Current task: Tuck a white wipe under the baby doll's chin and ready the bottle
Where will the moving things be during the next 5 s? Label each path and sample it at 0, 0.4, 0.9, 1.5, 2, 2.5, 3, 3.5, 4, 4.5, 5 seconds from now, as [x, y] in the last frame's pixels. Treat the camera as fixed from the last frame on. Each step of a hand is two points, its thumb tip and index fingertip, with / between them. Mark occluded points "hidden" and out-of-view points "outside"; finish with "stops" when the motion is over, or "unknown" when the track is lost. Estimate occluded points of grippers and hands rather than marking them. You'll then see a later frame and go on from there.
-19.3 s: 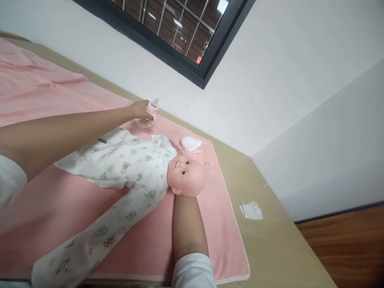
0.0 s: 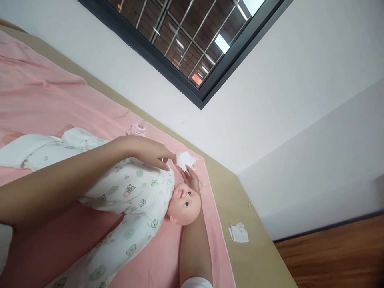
white wipe: [189, 169] [189, 172] [179, 174] [186, 172] [180, 170] [174, 194] [174, 195] [173, 193] [175, 190] [175, 189] [176, 186]
left hand: [169, 167]/[174, 165] [172, 166]/[183, 158] [178, 174]/[192, 156] [183, 177]/[185, 174] [190, 171]/[181, 168] [180, 194]/[175, 192] [178, 193]/[173, 190] [177, 189]/[171, 185] [177, 185]/[172, 183] [174, 181]/[178, 187] [172, 179]/[172, 181]

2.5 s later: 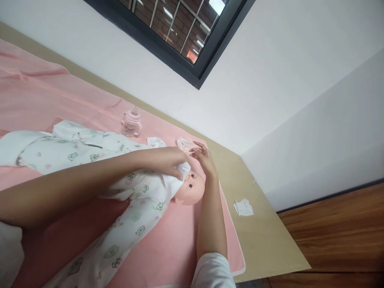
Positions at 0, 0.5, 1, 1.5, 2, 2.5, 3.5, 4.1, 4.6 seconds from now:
white wipe: [178, 178] [178, 179] [177, 177] [178, 174] [179, 173] [179, 171] [179, 177] [179, 174] [179, 162]
left hand: [182, 177]/[177, 175] [181, 176]/[175, 174] [179, 173]/[173, 169] [179, 168]/[174, 167] [176, 165]/[180, 171] [174, 163]/[174, 165] [171, 168]/[178, 175] [171, 165]/[177, 172] [173, 155]/[177, 158]
right hand: [194, 148]/[194, 142] [188, 158]/[189, 153] stops

